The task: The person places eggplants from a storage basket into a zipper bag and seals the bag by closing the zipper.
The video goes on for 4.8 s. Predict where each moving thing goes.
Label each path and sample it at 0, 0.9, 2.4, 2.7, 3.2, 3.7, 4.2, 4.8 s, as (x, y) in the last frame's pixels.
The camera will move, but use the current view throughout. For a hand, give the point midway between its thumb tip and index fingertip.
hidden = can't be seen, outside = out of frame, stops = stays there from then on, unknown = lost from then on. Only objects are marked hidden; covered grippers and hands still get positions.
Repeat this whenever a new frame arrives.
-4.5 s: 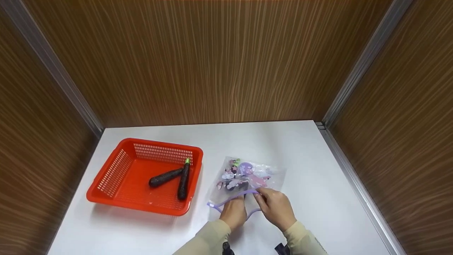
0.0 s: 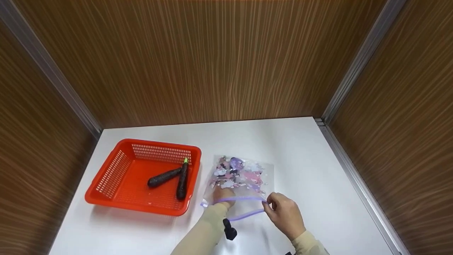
clear printed zipper bag with purple zip: (239, 186) (240, 187) (247, 191) (247, 191) (245, 191) stops
left hand: (230, 207) (251, 190) (248, 200) (233, 196) (210, 180) (192, 167) (178, 157) (171, 156)

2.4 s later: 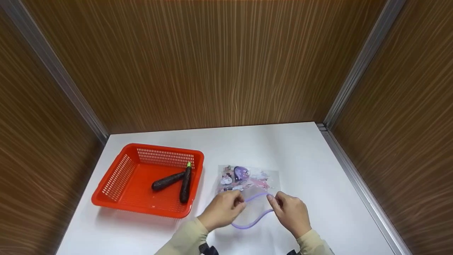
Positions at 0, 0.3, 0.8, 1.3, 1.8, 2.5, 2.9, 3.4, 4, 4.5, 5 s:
left hand: (249, 202) (234, 198) (212, 183) (195, 170) (181, 161) (174, 159) (180, 162) (187, 163) (191, 168) stops

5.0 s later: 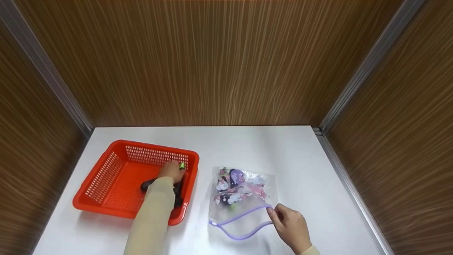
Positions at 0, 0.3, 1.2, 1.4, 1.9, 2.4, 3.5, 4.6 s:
dark eggplant with green stem: (178, 184) (179, 183) (177, 180) (179, 180) (178, 177) (177, 179) (194, 194) (211, 207)
left hand: (188, 170) (189, 169) (182, 160) (181, 161) (175, 166) (174, 171) (189, 193) (204, 202)

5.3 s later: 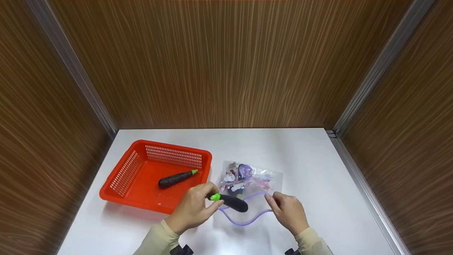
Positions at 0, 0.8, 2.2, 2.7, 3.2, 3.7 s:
dark eggplant with green stem: (231, 202) (241, 209) (247, 206) (241, 204) (244, 198) (245, 192)
left hand: (223, 197) (236, 212) (252, 215) (241, 207) (245, 207) (248, 196)
right hand: (275, 200) (272, 199) (268, 200) (268, 201) (266, 202) (265, 205)

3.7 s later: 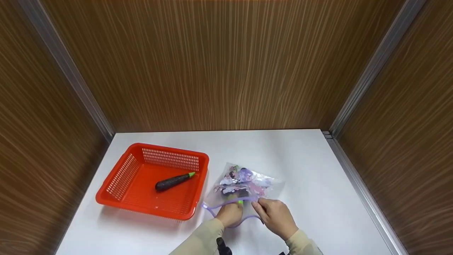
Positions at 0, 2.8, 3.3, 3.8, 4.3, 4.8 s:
right hand: (262, 207) (261, 215) (262, 215) (262, 214) (267, 210) (272, 204)

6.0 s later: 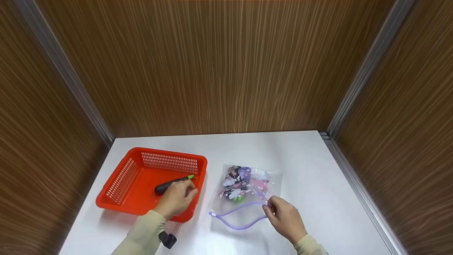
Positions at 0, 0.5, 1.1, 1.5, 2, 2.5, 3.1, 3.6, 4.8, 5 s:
left hand: (201, 189) (189, 182) (176, 176) (172, 175) (173, 173) (173, 179) (177, 184) (175, 188) (172, 184) (173, 184)

